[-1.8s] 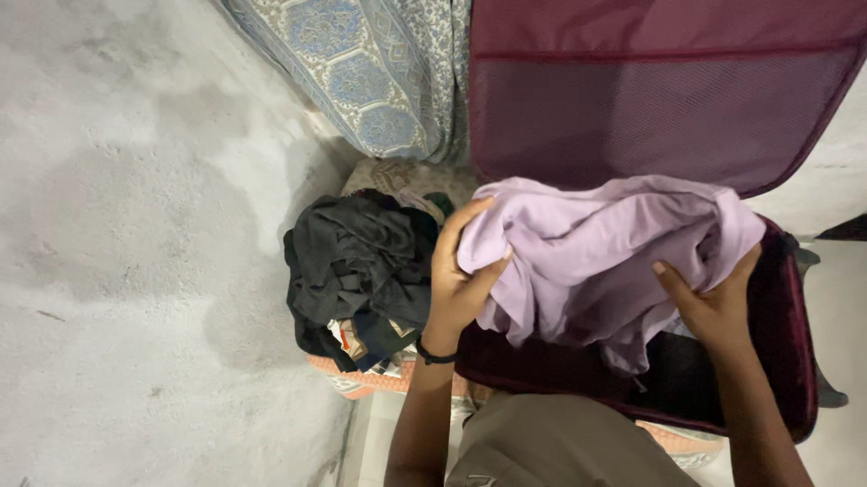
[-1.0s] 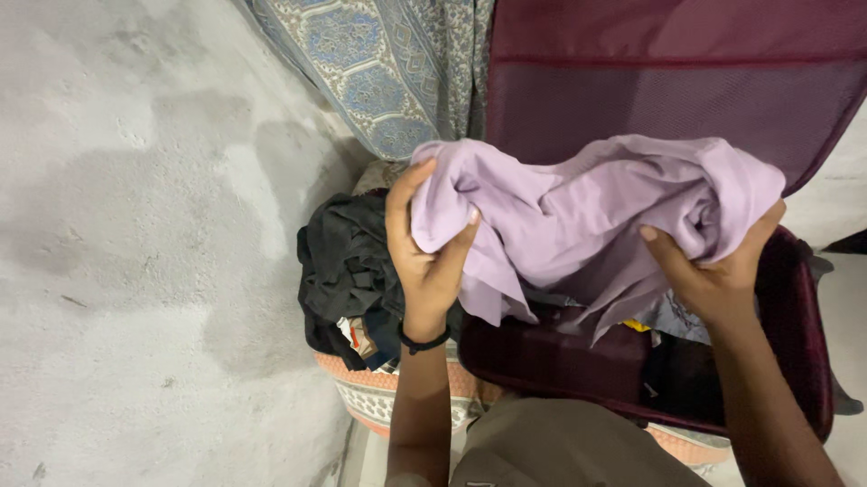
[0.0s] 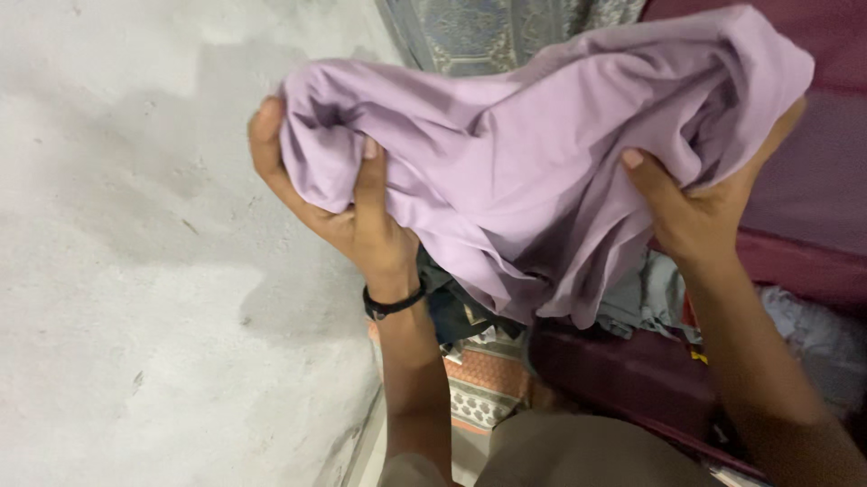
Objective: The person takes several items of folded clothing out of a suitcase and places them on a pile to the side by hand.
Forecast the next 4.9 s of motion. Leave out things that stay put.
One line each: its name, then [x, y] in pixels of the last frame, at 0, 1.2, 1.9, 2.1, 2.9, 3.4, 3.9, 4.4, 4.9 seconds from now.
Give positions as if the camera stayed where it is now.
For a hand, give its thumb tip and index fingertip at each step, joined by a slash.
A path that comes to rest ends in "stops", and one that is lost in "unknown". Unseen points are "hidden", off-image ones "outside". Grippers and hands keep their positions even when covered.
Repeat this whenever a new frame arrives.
lilac shirt: [528, 169] [453, 230] [453, 216] [456, 221] [452, 231] stops
grey garment with red and white stripes: [661, 298] [661, 298] [661, 298] [661, 298] [661, 298] [661, 298] [717, 294] [719, 284] [783, 375]
left hand: [375, 142]/[281, 117] [397, 228]/[380, 224] [445, 221]/[427, 200] [448, 225]/[431, 204] [597, 320]/[593, 295] [634, 334]/[643, 297] [701, 343]/[709, 321] [715, 296]/[710, 292] [783, 325]/[774, 318]
right hand: [641, 164]/[784, 97] [497, 207]/[504, 187] [458, 230]/[454, 203] [461, 235]/[457, 208] [623, 357]/[625, 337] [649, 382]/[661, 369] [663, 393]/[656, 383] [754, 413]/[739, 403] [755, 398]/[744, 379]

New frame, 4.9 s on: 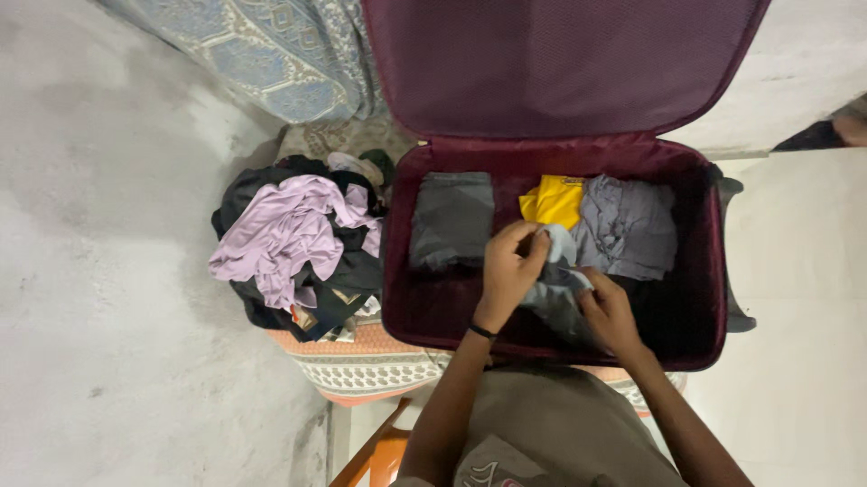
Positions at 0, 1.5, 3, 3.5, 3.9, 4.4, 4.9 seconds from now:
grey garment with red and white stripes: [558, 281] [596, 278] [466, 266] [569, 249] [561, 269] [586, 271] [580, 274]
left hand: [548, 235]/[544, 229] [553, 247]/[553, 238] [280, 263]/[310, 232] [445, 240]/[430, 228] [426, 248]/[425, 242] [485, 289]/[458, 244] [452, 249]/[446, 241]
right hand: [586, 292]/[576, 277] [678, 259]/[678, 235] [604, 216]/[593, 195] [634, 248]/[639, 179] [686, 212]/[676, 186] [693, 214]/[671, 205] [670, 264]/[689, 192]

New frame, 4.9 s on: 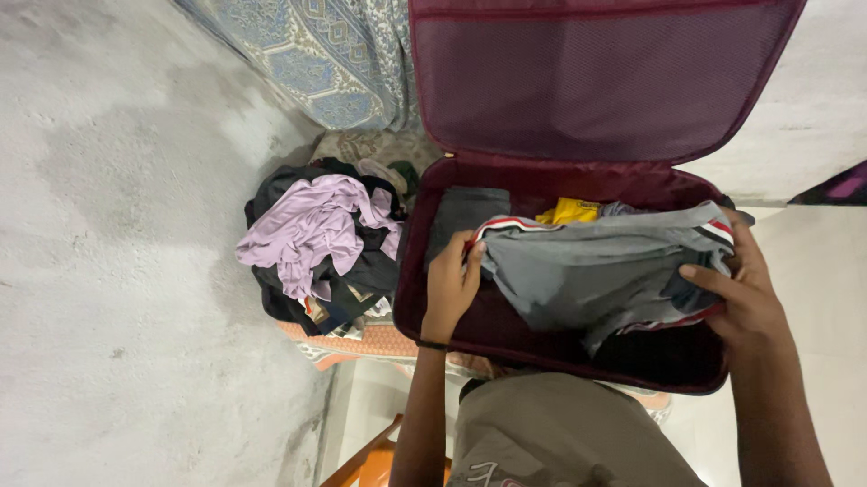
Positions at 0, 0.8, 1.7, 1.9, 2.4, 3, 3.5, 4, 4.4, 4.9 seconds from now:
grey garment with red and white stripes: [603, 268] [555, 270] [489, 260] [421, 249] [204, 208] [312, 219] [318, 216] [325, 215] stops
left hand: [481, 244]/[476, 238] [468, 251]/[462, 214] [392, 278]/[365, 241] [348, 279]/[312, 234] [43, 214]/[8, 190] [245, 197]/[228, 190] [311, 221]/[287, 209] [306, 222]/[288, 211] [338, 236]/[311, 222] [438, 262]/[420, 236]
right hand: [686, 271]/[706, 207] [642, 254]/[627, 223] [590, 207]/[582, 191] [538, 198]/[538, 167] [317, 109]/[284, 58] [320, 168]/[316, 134] [341, 216]/[330, 193] [356, 218]/[348, 188] [389, 253]/[384, 222] [502, 267]/[503, 238]

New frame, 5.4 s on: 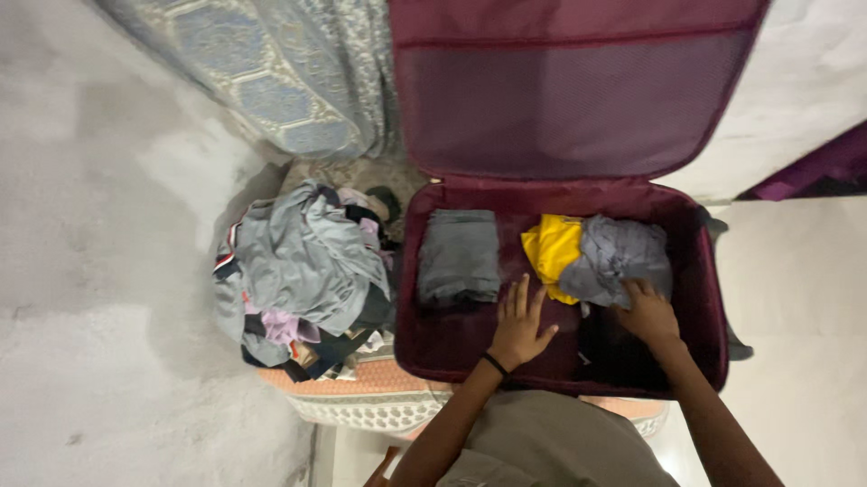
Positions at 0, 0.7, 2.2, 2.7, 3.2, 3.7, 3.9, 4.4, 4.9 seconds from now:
crumpled blue-grey shirt: [619, 260] [605, 266] [648, 300] [647, 294] [646, 299] [638, 285] [611, 294] [539, 312] [580, 266]
left hand: [556, 328]/[542, 286] [554, 334]/[543, 308] [536, 272]/[537, 267] [406, 264]/[413, 259] [460, 271]/[435, 254] [543, 287]/[540, 277] [547, 275]/[551, 265] [551, 296]/[555, 279] [383, 240]/[385, 235]
right hand: [613, 307]/[623, 279] [633, 275]/[637, 279] [741, 255]/[740, 266] [833, 249]/[823, 235] [780, 250]/[767, 254] [827, 246]/[811, 250] [774, 254]/[764, 260] [564, 312]/[561, 281] [729, 201]/[715, 203]

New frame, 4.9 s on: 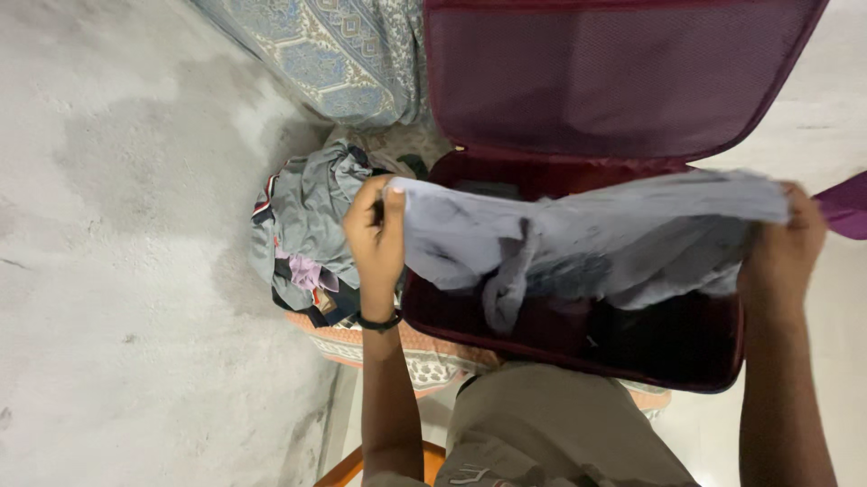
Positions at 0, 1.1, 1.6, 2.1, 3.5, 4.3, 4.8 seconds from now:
crumpled blue-grey shirt: [589, 243] [666, 265] [576, 278] [614, 257] [517, 240] [403, 148] [325, 137]
left hand: [397, 188]/[401, 185] [523, 265]/[527, 236] [547, 260]/[553, 225] [511, 254]/[509, 229] [422, 282]/[395, 192] [224, 240]/[48, 223] [93, 158]/outside
right hand: [759, 195]/[744, 197] [758, 273]/[785, 206] [626, 309]/[599, 272] [708, 227]/[705, 229] [585, 287]/[559, 258] [435, 138]/[429, 109] [385, 128]/[388, 113]

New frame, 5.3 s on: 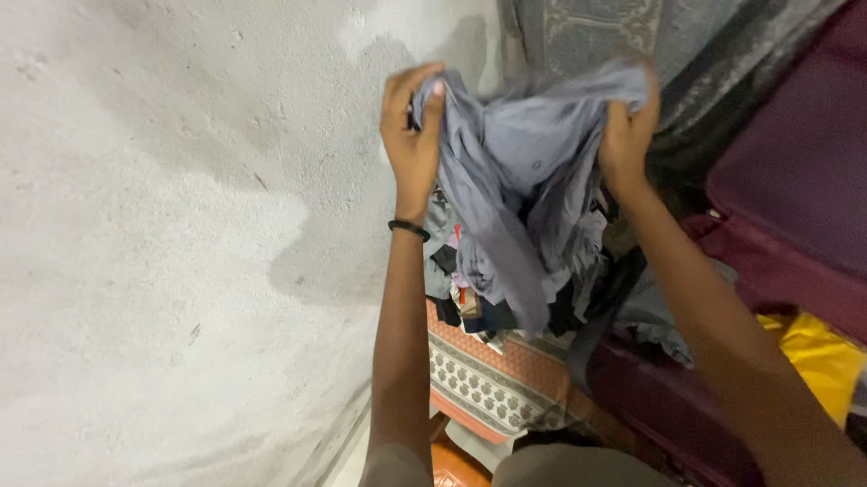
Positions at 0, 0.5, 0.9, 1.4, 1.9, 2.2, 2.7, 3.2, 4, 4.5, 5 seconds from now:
crumpled blue-grey shirt: [528, 183] [525, 219] [525, 217] [524, 220] [493, 211] stops
yellow garment: [820, 363] [820, 363] [820, 363] [820, 363] [820, 363] [820, 363] [820, 363] [815, 382] outside outside [826, 417]
left hand: [439, 89]/[438, 68] [502, 185]/[478, 159] [512, 200]/[494, 174] [511, 205]/[484, 175] [604, 313]/[606, 311] [663, 335]/[642, 340] [763, 383]/[772, 373] [816, 369]/[807, 364] [838, 447]/[830, 395] [846, 370]/[807, 375] outside/[864, 344]
right hand: [618, 95]/[634, 79] [529, 172]/[537, 142] [522, 206]/[529, 189] [546, 229]/[548, 201] [714, 393]/[719, 389] [782, 427]/[780, 445] [824, 433]/[830, 422] [828, 433]/[854, 423] outside outside [840, 427]/[843, 416]

